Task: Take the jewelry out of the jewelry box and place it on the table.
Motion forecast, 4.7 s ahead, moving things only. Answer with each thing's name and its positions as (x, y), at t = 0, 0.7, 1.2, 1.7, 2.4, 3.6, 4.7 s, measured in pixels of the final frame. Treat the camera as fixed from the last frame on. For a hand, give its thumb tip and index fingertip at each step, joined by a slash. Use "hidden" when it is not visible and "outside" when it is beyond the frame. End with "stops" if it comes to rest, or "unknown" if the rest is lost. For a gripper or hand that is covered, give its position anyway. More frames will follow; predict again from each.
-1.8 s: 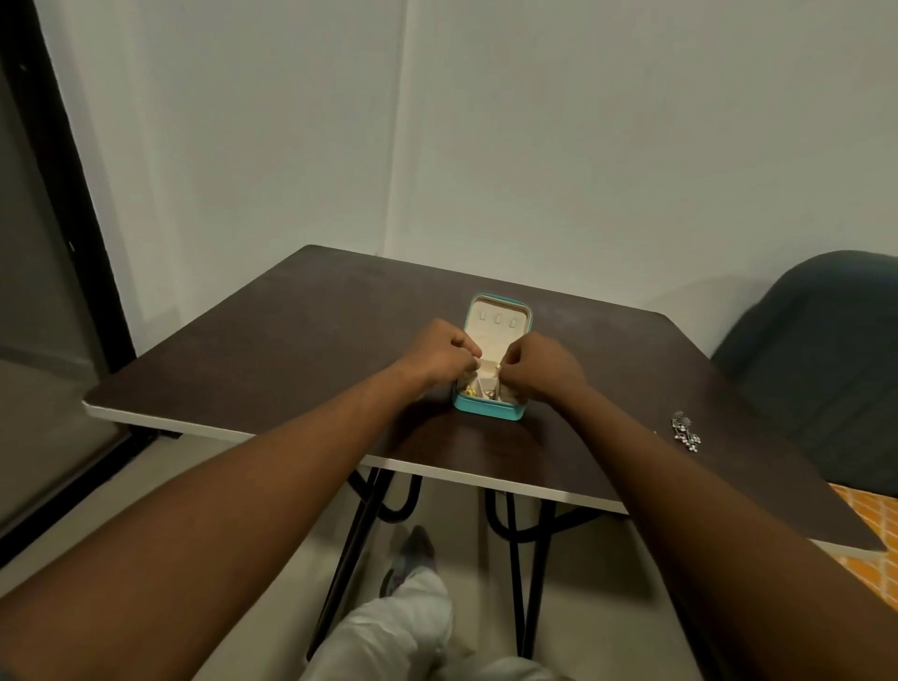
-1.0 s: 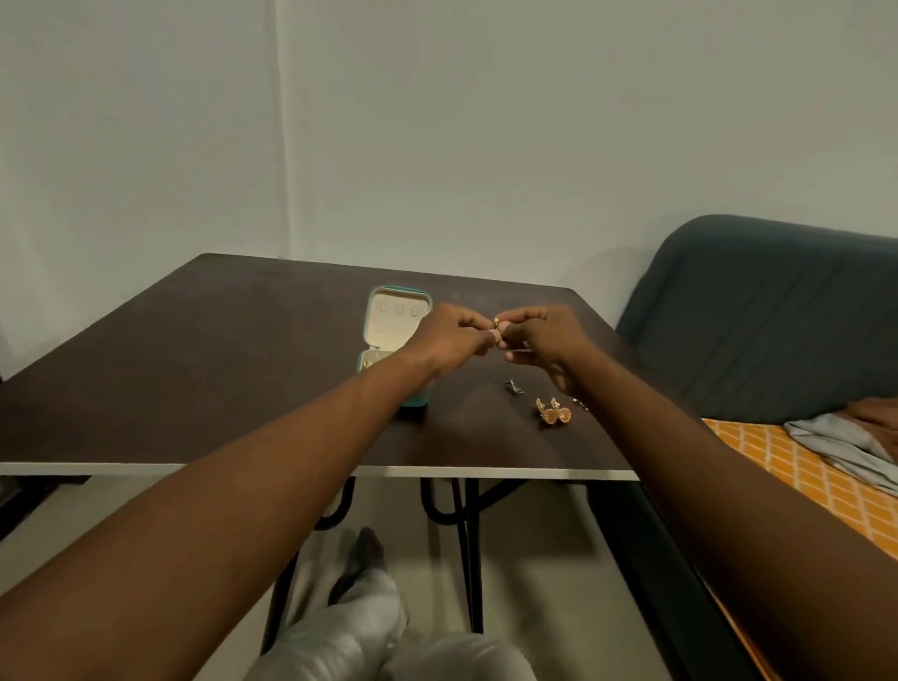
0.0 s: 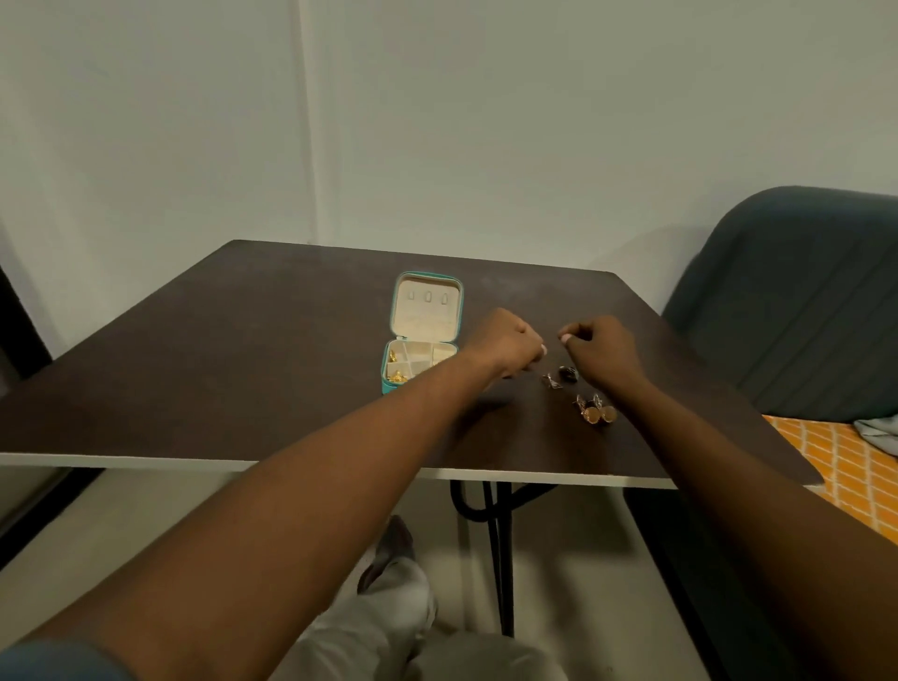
left hand: (536, 353)/(539, 357) (375, 336)/(385, 335) (392, 354)/(401, 352) (395, 345)/(406, 344) (482, 349)/(487, 339) (540, 378)/(546, 374) (381, 343)/(387, 341)
right hand: (572, 337)/(562, 338) (419, 353)/(413, 353) (425, 380)/(434, 346) (415, 366)/(422, 343) (495, 355)/(490, 375) (545, 391)/(557, 394) (394, 368)/(420, 347)

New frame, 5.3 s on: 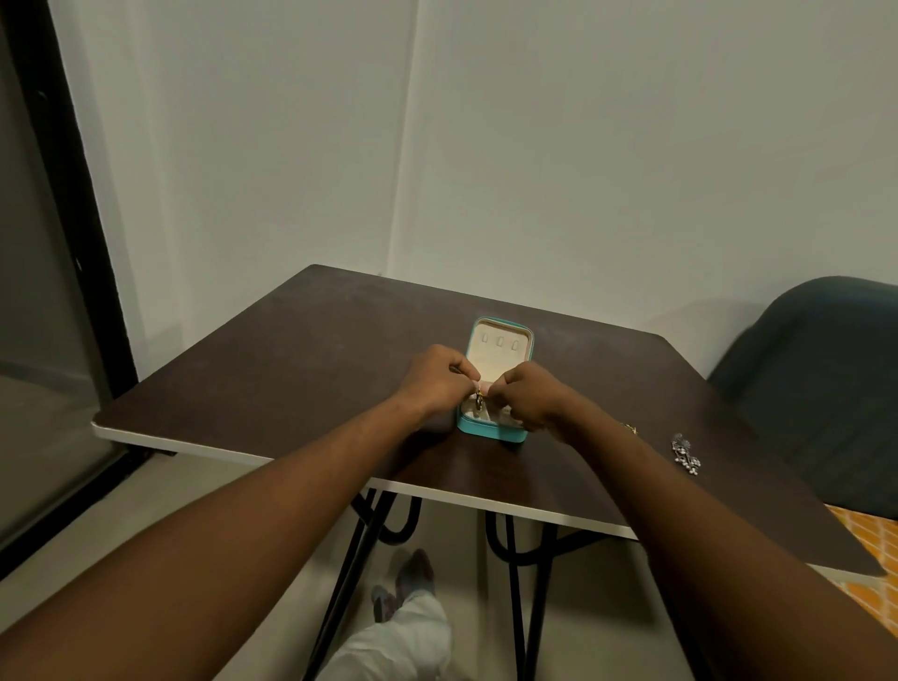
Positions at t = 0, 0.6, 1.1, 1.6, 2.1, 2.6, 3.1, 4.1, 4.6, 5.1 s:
dark gold drop earring: (478, 402) (514, 379) (590, 388) (669, 397) (638, 420) stops
left hand: (471, 383)/(478, 380) (502, 391)/(509, 379) (583, 417)/(586, 403) (655, 417)/(658, 398) (609, 417)/(606, 398) (595, 406)/(587, 388) (474, 358)/(485, 346) (458, 384)/(466, 373) (537, 410)/(542, 382) (544, 446)/(552, 408)
right hand: (490, 392)/(491, 406) (522, 375)/(512, 385) (590, 395)/(587, 392) (665, 401)/(659, 387) (644, 420)/(633, 420) (618, 388)/(606, 387) (509, 369)/(505, 367) (481, 375)/(491, 380) (560, 436)/(582, 446) (564, 421)/(563, 423)

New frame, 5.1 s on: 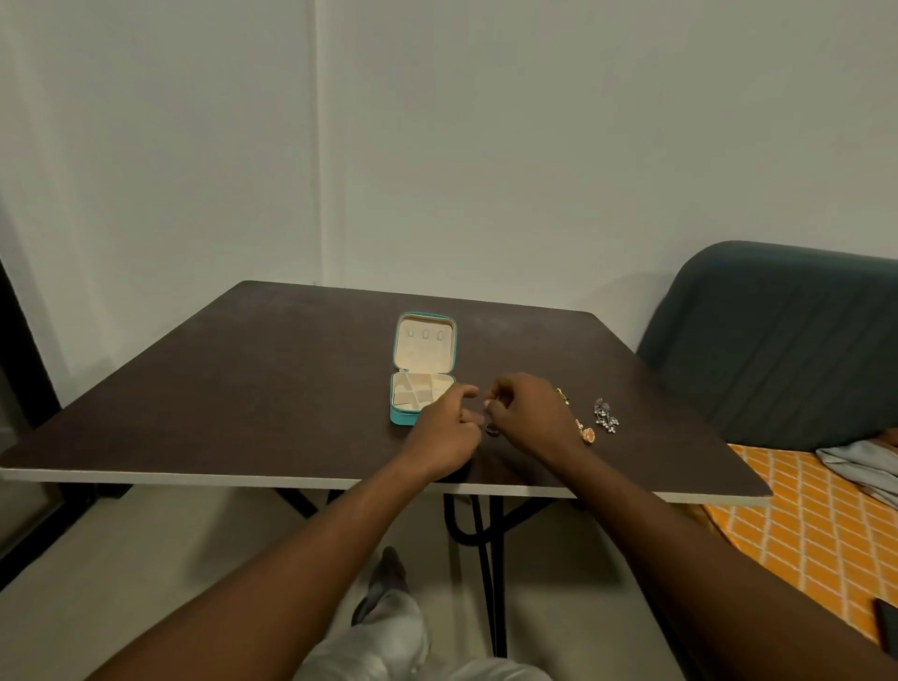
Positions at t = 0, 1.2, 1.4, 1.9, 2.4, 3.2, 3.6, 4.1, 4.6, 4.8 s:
gold ring: hidden hidden hidden hidden hidden (465, 395) hidden hidden hidden (517, 439)
left hand: (472, 426)/(477, 389) (475, 428)/(491, 389) (483, 434)/(497, 393) (395, 406)/(395, 376) (389, 411)/(387, 383) (420, 409)/(426, 382) (522, 458)/(525, 407) (464, 424)/(476, 400) (406, 422)/(391, 388) (403, 417)/(402, 398)
right hand: (489, 400)/(489, 402) (505, 415)/(505, 418) (508, 414)/(501, 417) (420, 396)/(411, 395) (405, 405)/(401, 401) (469, 396)/(475, 395) (532, 429)/(548, 430) (508, 418)/(509, 421) (404, 403)/(404, 397) (406, 407)/(410, 401)

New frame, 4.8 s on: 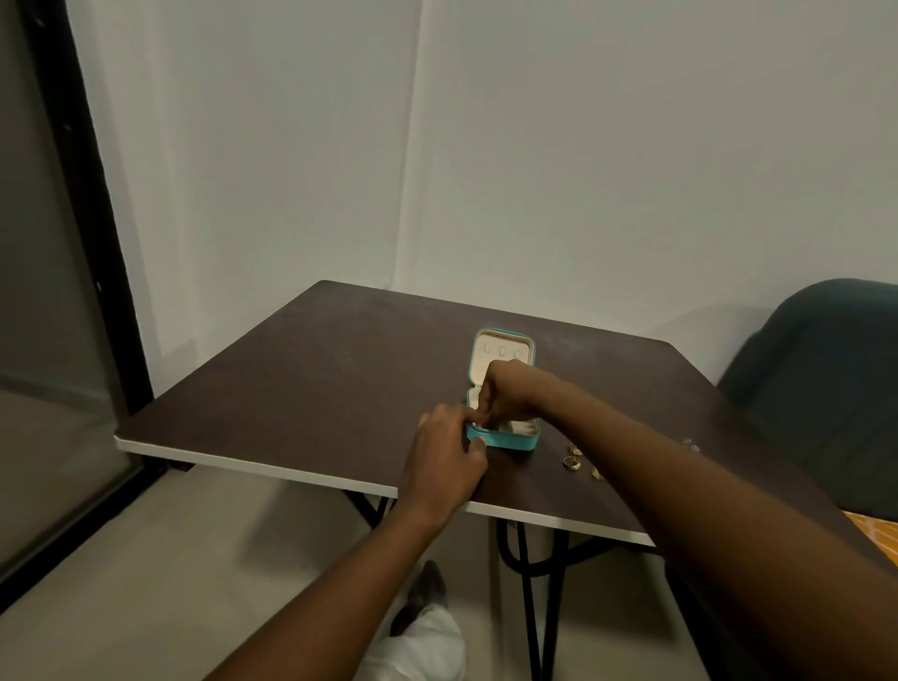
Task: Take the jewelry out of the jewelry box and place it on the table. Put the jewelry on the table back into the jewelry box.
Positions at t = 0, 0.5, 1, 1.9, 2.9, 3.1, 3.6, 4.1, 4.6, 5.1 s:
gold ring: (571, 463) (571, 463) (571, 463) (571, 463) (571, 463) (571, 463) (571, 463) (545, 421) (523, 386) (517, 391)
thin metal ring: hidden hidden (529, 410) (604, 464) stops
left hand: (483, 435)/(483, 415) (481, 432)/(483, 413) (488, 434)/(483, 407) (600, 474)/(599, 452) (582, 464)/(587, 447) (574, 458)/(586, 452) (560, 455)/(570, 451) (518, 377)/(518, 374) (515, 379)/(523, 375) (515, 394)/(519, 380)
right hand: (483, 424)/(486, 418) (489, 420)/(493, 415) (530, 405)/(534, 408) (615, 459)/(607, 451) (650, 500)/(646, 494) (643, 491)/(640, 491) (581, 473)/(578, 449) (562, 439)/(556, 435) (529, 374)/(521, 382) (522, 388)/(515, 391)

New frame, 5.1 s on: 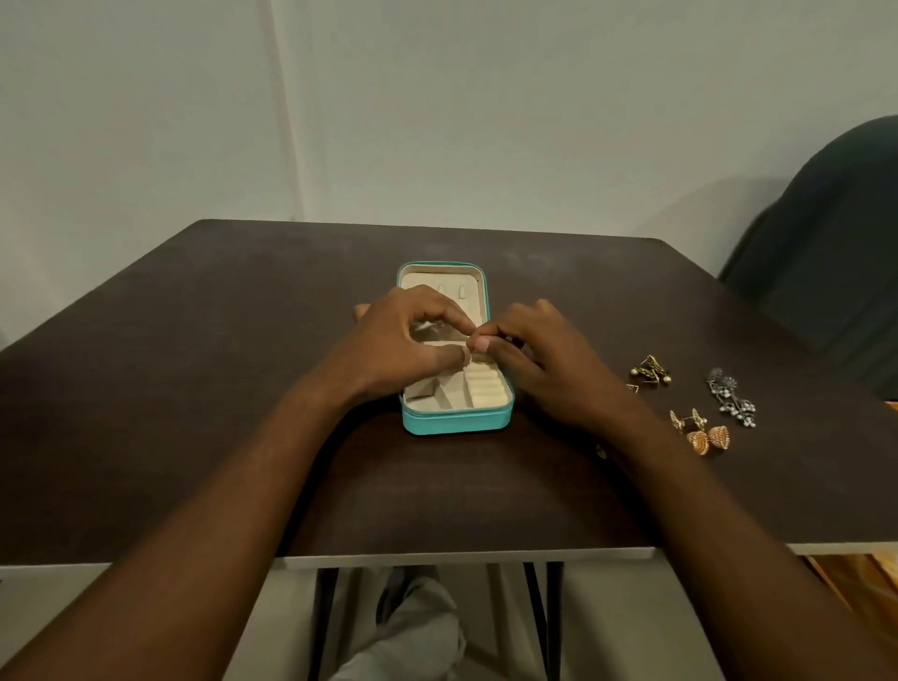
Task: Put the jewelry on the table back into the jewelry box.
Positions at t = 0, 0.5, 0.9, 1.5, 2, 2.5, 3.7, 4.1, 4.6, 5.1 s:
gold ring: (568, 419) (568, 419) (568, 419) (568, 419) (568, 419) (568, 419) hidden (574, 404) (472, 358) (479, 368)
left hand: (470, 349)/(473, 326) (468, 350)/(470, 324) (463, 346)/(469, 328) (473, 350)/(470, 328) (466, 335)/(467, 322) (501, 296)/(498, 296) (495, 387)/(496, 346) (503, 388)/(508, 364) (467, 361)/(471, 340) (474, 365)/(482, 356)
right hand: (479, 339)/(470, 344) (469, 347)/(461, 346) (496, 317)/(486, 322) (504, 346)/(474, 352) (519, 337)/(484, 340) (560, 307)/(543, 297) (594, 400)/(596, 406) (574, 401)/(563, 388) (483, 361)/(477, 354) (491, 366)/(480, 362)

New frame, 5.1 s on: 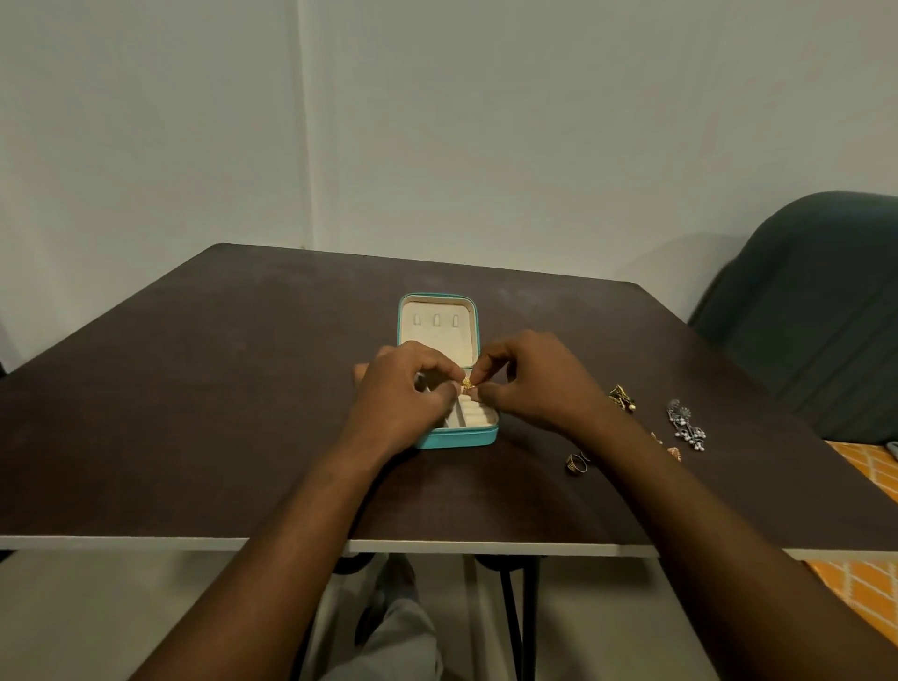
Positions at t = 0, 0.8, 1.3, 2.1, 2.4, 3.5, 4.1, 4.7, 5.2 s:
gold ring: (575, 466) (575, 466) (575, 466) hidden hidden (473, 399) (464, 402) (471, 402) (489, 407)
left hand: (463, 385)/(470, 377) (456, 390)/(463, 378) (459, 391)/(468, 383) (603, 468)/(595, 463) (588, 461)/(591, 451) (466, 400)/(467, 384) (459, 395)/(462, 385) (459, 396)/(469, 388) (597, 467)/(608, 413)
right hand: (478, 387)/(469, 383) (478, 388)/(470, 383) (506, 378)/(491, 371) (614, 465)/(589, 456) (592, 450)/(594, 455) (475, 399)/(468, 377) (475, 398)/(457, 384) (482, 399)/(468, 394) (603, 463)/(584, 447)

